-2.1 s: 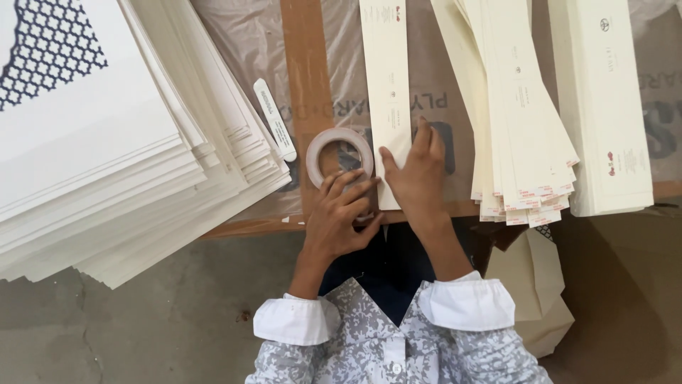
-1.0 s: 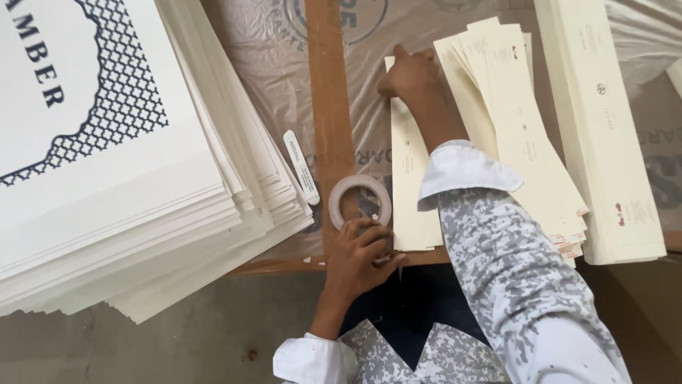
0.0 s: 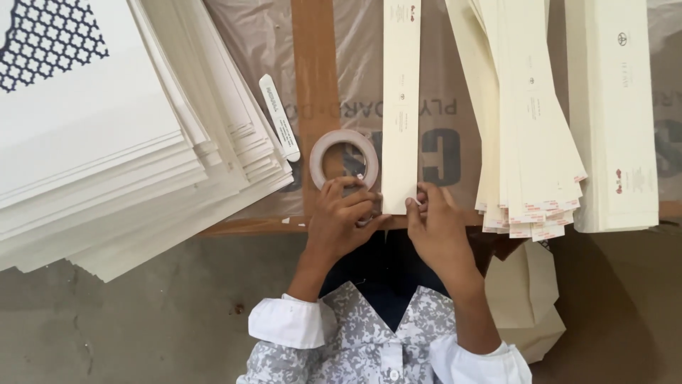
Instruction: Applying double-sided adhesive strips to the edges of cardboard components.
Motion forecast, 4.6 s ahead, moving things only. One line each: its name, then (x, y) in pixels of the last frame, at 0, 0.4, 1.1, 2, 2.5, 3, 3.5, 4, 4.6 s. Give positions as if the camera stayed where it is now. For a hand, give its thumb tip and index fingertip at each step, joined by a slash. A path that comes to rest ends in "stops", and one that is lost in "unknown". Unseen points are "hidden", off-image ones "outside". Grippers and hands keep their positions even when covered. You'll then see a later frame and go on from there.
cream cardboard strip: (401, 101) (413, 107) (424, 132) stops
left hand: (385, 215)/(369, 213) (392, 214)/(375, 212) (385, 219)/(370, 214) (391, 204)/(372, 208) (392, 202)/(371, 210) (378, 199)/(379, 201) (380, 190)/(375, 191) (392, 199)/(382, 198) (389, 200)/(379, 197)
right hand: (409, 200)/(417, 185) (413, 205)/(421, 180) (427, 198)/(437, 183) (458, 214)/(458, 201) (431, 224)/(427, 197) (395, 213)/(398, 198) (402, 221)/(408, 220) (433, 199)/(442, 200) (427, 204)/(434, 205)

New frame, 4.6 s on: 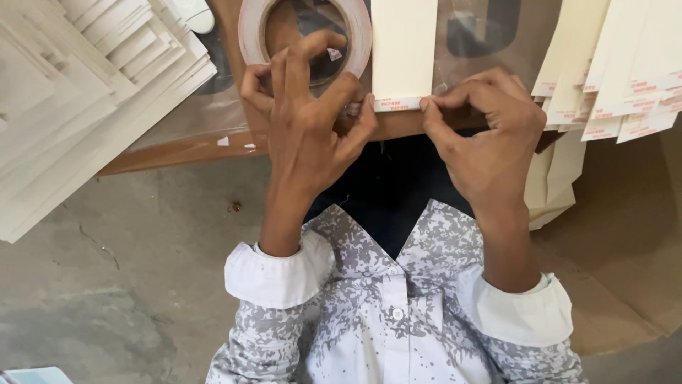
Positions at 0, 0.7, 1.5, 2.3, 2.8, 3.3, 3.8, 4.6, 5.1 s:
cream cardboard strip: (403, 51) (403, 51) (403, 51) (403, 51) (403, 51) outside outside outside outside
left hand: (370, 102)/(355, 97) (369, 100)/(353, 100) (367, 101)/(354, 101) (374, 111)/(351, 110) (367, 119)/(349, 122) (367, 123)/(347, 119) (360, 122)/(343, 122) (367, 130)/(348, 126) (373, 117)/(363, 96)
right hand: (430, 103)/(441, 104) (425, 95)/(449, 100) (427, 138)/(411, 101) (403, 146)/(385, 97) (423, 96)/(447, 66) (383, 77)/(453, 56) (414, 79)/(472, 52) outside (478, 91)/(488, 75)

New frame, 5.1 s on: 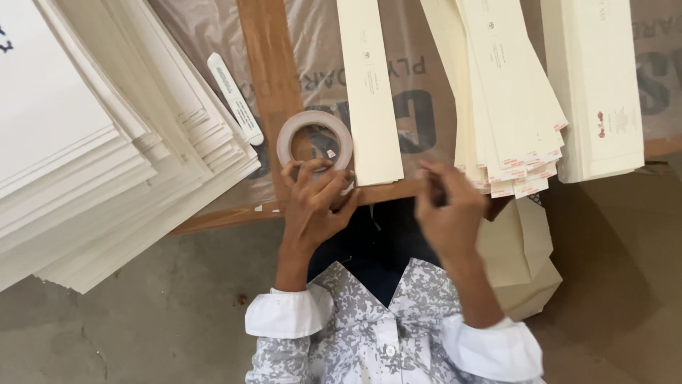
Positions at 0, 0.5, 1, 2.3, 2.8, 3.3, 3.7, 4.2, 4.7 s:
cream cardboard strip: (370, 85) (370, 85) (369, 94) (376, 155) stops
right hand: (422, 171)/(426, 161) (378, 179)/(393, 154) (380, 182)/(398, 153) (365, 207)/(371, 204) (400, 180)/(408, 180) (401, 177)/(408, 179) (398, 175)/(405, 174) (398, 178)/(404, 176) (399, 173)/(422, 176)

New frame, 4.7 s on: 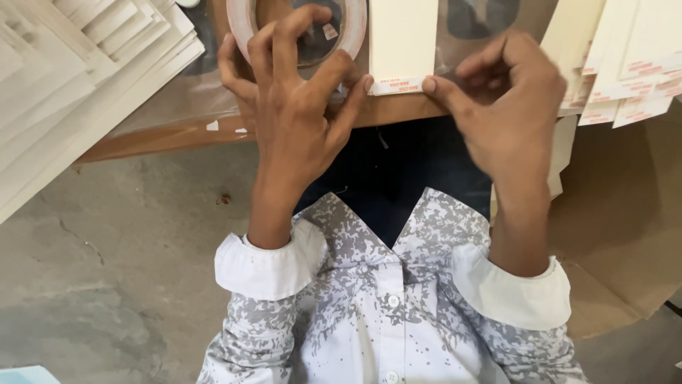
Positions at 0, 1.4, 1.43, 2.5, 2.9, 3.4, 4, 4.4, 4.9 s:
roll of double-sided tape: (297, 19) (298, 4) (297, 5) (311, 4) (311, 1) (311, 7) (303, 32) (308, 18) (300, 4)
cream cardboard strip: (403, 44) (403, 44) (403, 44) outside outside outside outside (669, 5) (669, 5)
left hand: (363, 79)/(348, 83) (364, 99)/(349, 96) (363, 100)/(348, 96) (350, 118)/(338, 106) (349, 115)/(339, 100) (350, 119)/(339, 103) (344, 137)/(333, 121) (345, 126)/(338, 108) (343, 120)/(336, 101)
right hand: (433, 76)/(470, 82) (401, 133)/(380, 75) (401, 133)/(380, 75) (379, 58)/(450, 35) (392, 60)/(452, 34) (387, 72)/(452, 38) outside (494, 85)/(507, 74) (366, 99)/(370, 86)

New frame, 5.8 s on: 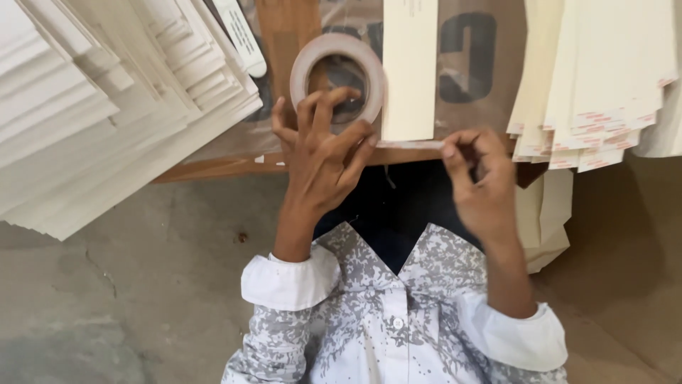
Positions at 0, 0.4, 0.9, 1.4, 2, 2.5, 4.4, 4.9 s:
roll of double-sided tape: (338, 80) (334, 91) (332, 97) (335, 95) (334, 80) (336, 77) hidden hidden
cream cardboard strip: (410, 67) (410, 67) (410, 67) (410, 67) (410, 67) (410, 67) (447, 79) (610, 78)
right hand: (445, 146)/(446, 149) (431, 129)/(444, 136) (430, 137)/(439, 142) (426, 137)/(440, 145) (420, 162)/(406, 133) (405, 163)/(391, 127) (455, 152)/(456, 123) unknown

